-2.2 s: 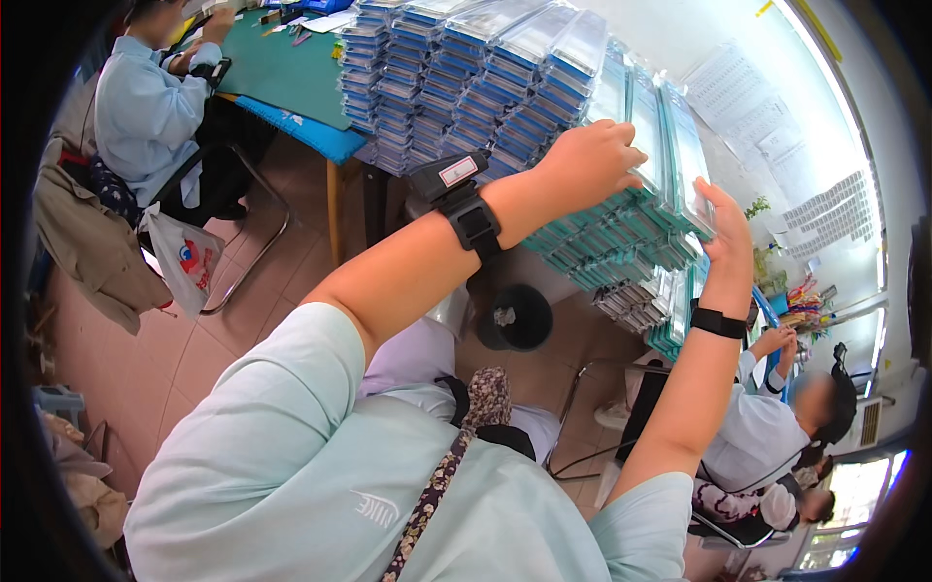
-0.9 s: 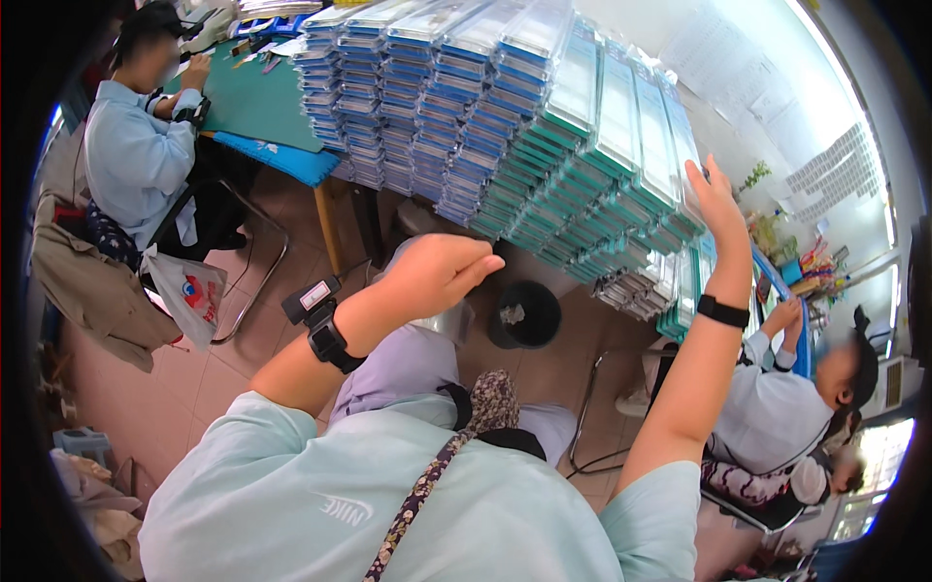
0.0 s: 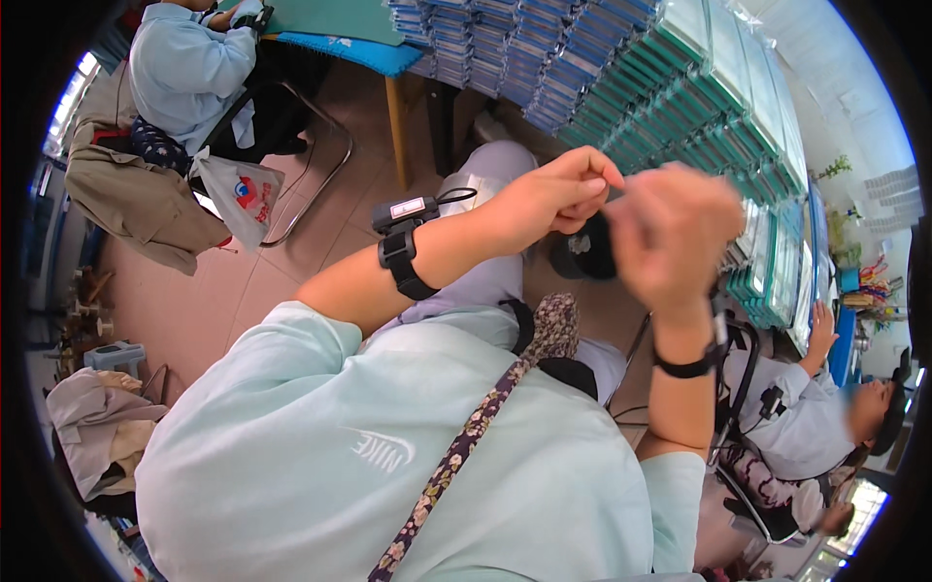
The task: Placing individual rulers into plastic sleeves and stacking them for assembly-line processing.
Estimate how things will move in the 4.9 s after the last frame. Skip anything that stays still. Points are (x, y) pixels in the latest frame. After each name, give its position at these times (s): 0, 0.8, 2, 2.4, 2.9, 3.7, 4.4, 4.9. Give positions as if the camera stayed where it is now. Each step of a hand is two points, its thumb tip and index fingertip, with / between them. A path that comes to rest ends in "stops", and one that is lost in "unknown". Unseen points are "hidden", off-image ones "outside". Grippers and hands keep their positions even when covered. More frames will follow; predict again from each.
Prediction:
clear plastic sleeve: hidden hidden (529, 219) (530, 216) (551, 226) (704, 314) (671, 301) (678, 281)
left hand: (602, 177)/(617, 183) (560, 208)/(551, 182) (509, 241)/(526, 189) (517, 243)/(537, 191) (493, 240)/(519, 184) (492, 237)/(514, 184) (608, 319)/(614, 320) (606, 315)/(596, 304)
right hand: (619, 208)/(630, 183) (609, 254)/(612, 250) (621, 239)/(624, 238) (540, 228)/(549, 227) (578, 239)/(583, 233) (798, 394)/(803, 390) (634, 297)/(688, 281) (685, 288)/(687, 282)

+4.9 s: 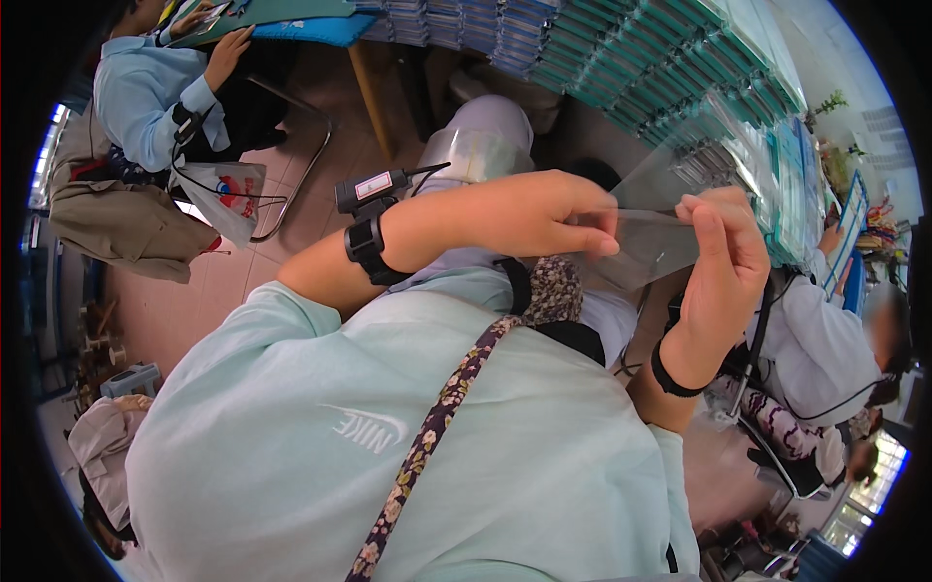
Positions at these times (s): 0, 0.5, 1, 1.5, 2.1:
teal ruler case with blue label: hidden hidden (789, 176) (784, 182) (825, 193)
clear plastic sleeve: (677, 196) (683, 192) (633, 197) (617, 168) (595, 148)
left hand: (603, 255)/(591, 244) (625, 264)/(657, 188) (610, 190)/(615, 203) (592, 202)/(574, 193) (577, 174)/(568, 182)
right hand: (688, 213)/(689, 206) (658, 194)/(677, 206) (764, 211)/(777, 194) (747, 225)/(770, 206) (833, 245)/(846, 256)

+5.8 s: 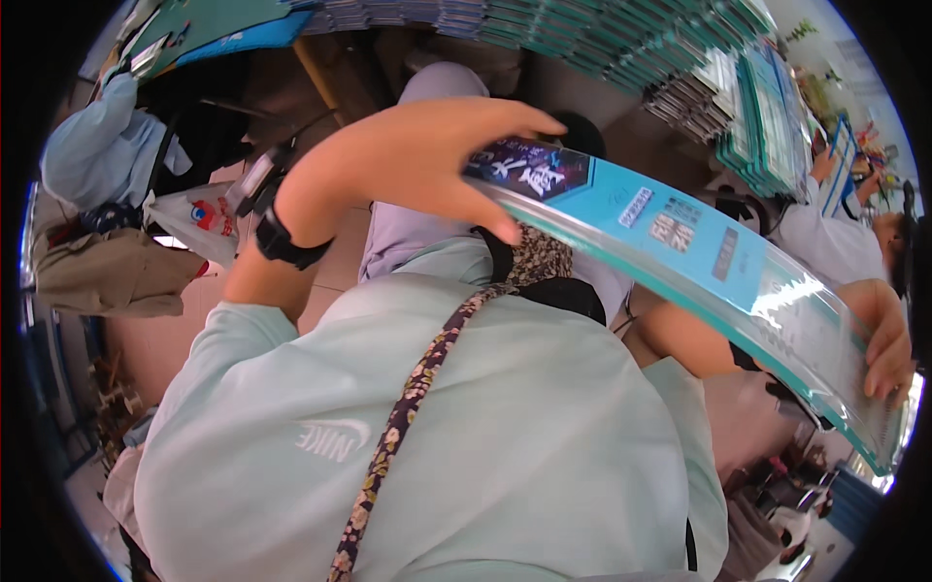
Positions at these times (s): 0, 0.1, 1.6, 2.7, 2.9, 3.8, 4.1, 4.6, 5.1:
teal ruler case with blue label: (699, 255) (696, 258) (665, 249) (678, 9) outside (593, 4) (524, 19) (104, 87) (247, 102)
clear plastic sleeve: (699, 255) (696, 258) (665, 249) (678, 9) outside (593, 4) (524, 19) (104, 87) (46, 243)
left hand: (520, 252)/(564, 135) (483, 249)/(520, 136) (550, 262)/(553, 130) (436, 120)/(524, 98) (502, 172)/(490, 86) (475, 202)/(459, 140) (456, 236)/(431, 169) unknown

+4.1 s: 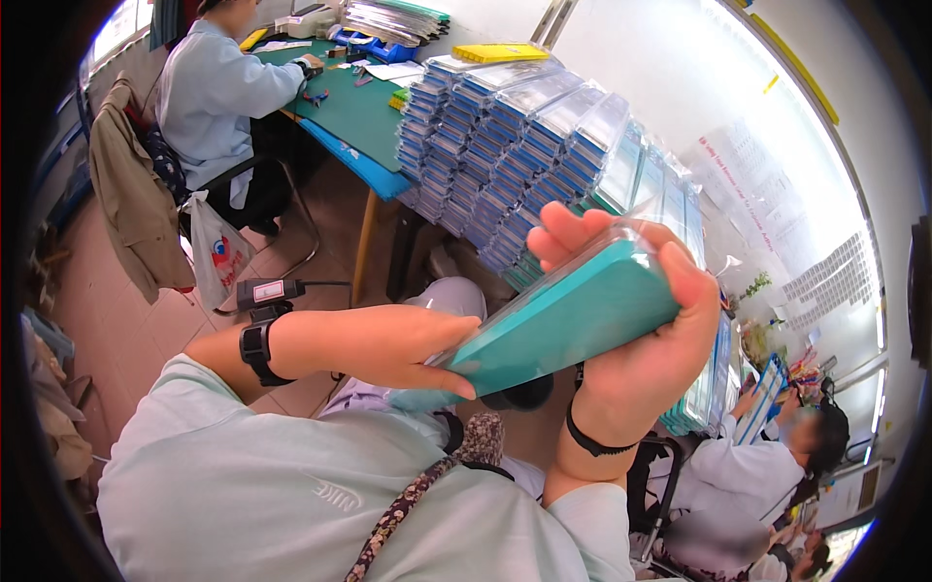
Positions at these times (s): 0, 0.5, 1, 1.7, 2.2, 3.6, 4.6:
teal ruler case with blue label: (553, 320) (504, 299) (503, 321) (511, 292) (497, 321) (469, 318) (463, 315)
clear plastic sleeve: (553, 320) (504, 299) (494, 321) (511, 292) (497, 321) (469, 318) (463, 315)
left hand: (469, 395)/(464, 356) (548, 237)/(507, 45) (632, 134)/(720, 42) unknown
right hand: (684, 256)/(588, 214) (681, 154)/(580, 121) (730, 196)/(670, 134) (692, 155)/(647, 133) (700, 208)/(583, 106) (629, 272)/(636, 230) (665, 367)/(597, 267)

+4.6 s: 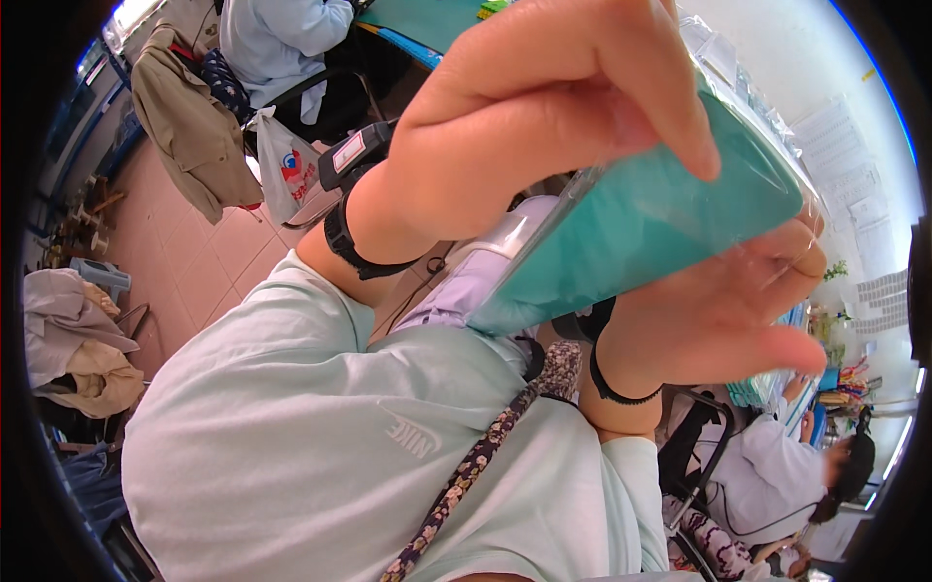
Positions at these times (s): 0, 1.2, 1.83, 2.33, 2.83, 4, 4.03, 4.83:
teal ruler case with blue label: (633, 240) (642, 246) (656, 265) (686, 283) (737, 378) (744, 132) (743, 133) (745, 117)
clear plastic sleeve: (633, 240) (642, 246) (656, 265) (686, 283) (737, 378) (744, 132) (743, 133) (745, 117)
left hand: (636, 173)/(673, 179) (630, 201)/(621, 210) (688, 226)/(715, 149) (724, 230)/(689, 223) (641, 129)/(633, 154) (631, 199)/(583, 193) (630, 198)/(580, 190) (610, 196)/(573, 204)
right hand: (819, 347)/(769, 215) (765, 246)/(767, 217) (740, 247)/(769, 193) (701, 280)/(710, 212) (793, 502)/(831, 428) (757, 148)/(748, 115) (759, 149)/(746, 115) (730, 155)/(752, 138)

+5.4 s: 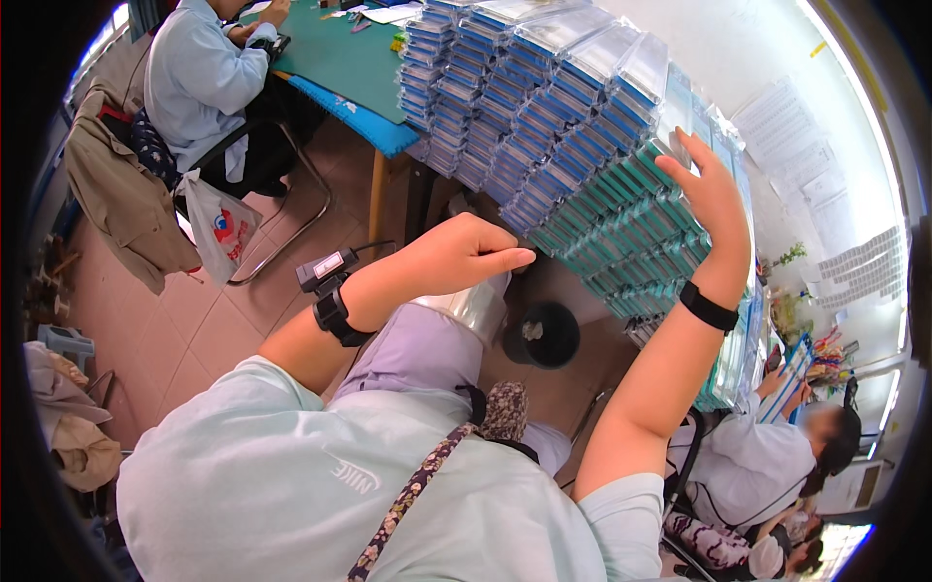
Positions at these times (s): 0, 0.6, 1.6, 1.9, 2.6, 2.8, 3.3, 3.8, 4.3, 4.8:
left hand: (528, 256)/(480, 260) (508, 261)/(464, 263) (520, 277)/(475, 274) (517, 279)/(473, 277) (508, 284)/(467, 280) (509, 284)/(468, 282) (509, 292)/(471, 292) (503, 291)/(467, 290) (458, 319)/(466, 264) (444, 316)/(465, 265)
right hand: (661, 158)/(678, 134) (670, 181)/(727, 168) (703, 224)/(741, 249) (692, 218)/(737, 236) (686, 200)/(701, 188) (687, 194)/(697, 182) (645, 181)/(680, 184) (732, 226)/(745, 239) (639, 267)/(653, 269) (488, 323)/(493, 327)

